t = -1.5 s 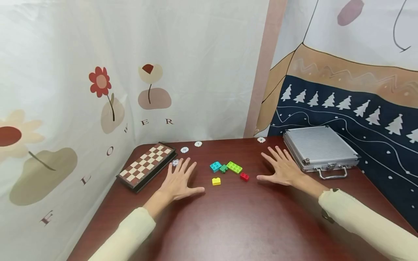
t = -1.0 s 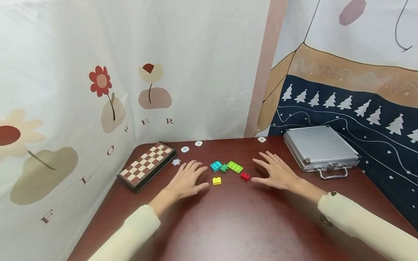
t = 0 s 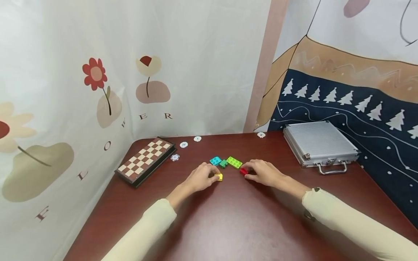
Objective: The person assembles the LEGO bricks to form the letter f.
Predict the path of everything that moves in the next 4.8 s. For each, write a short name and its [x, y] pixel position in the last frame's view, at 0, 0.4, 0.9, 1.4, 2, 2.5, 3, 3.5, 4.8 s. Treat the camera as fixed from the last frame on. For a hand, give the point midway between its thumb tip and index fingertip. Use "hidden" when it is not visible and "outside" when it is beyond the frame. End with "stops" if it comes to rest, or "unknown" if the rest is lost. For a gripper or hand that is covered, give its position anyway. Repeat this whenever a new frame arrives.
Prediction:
red LEGO brick: [244, 172] [243, 173] [243, 175] [240, 176] [225, 176] [220, 177] stops
right hand: [238, 174] [236, 176] [236, 175] [234, 177] [219, 178] [213, 179] [212, 179] [211, 180] [227, 163]

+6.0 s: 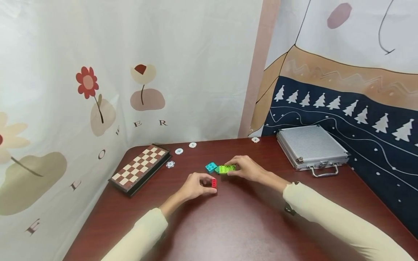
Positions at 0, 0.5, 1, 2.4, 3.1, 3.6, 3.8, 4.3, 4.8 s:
lime green LEGO plate: [227, 170] [219, 177] [216, 181] stops
right hand: [221, 170] [213, 179] [209, 183] [208, 183] [208, 183] [214, 172] [215, 170] [217, 172] [218, 174]

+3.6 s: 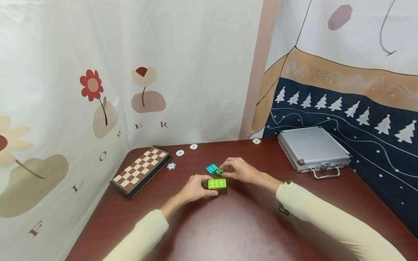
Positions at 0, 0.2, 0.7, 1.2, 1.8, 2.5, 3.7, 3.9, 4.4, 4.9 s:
dark green LEGO brick: [219, 173] [220, 172] [220, 172] [222, 173] [223, 174] [226, 167] [214, 180] stops
right hand: [215, 174] [216, 172] [218, 173] [219, 175] [216, 175] [219, 169] [208, 183] stops

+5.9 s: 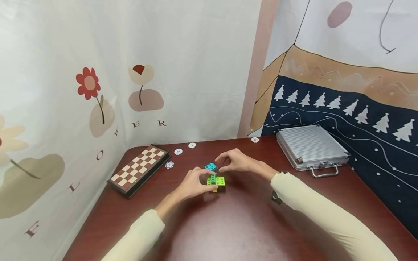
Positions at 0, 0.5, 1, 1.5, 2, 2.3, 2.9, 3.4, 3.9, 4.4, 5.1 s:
cyan LEGO brick: [210, 167] [211, 166] [212, 167] [218, 163] [220, 164] [219, 170] [216, 175] [216, 175] [217, 176] [217, 176] [221, 172]
right hand: [212, 167] [206, 166] [205, 168] [211, 164] [213, 166] [212, 172] [207, 178] [208, 178] [208, 178] [208, 178] [215, 173]

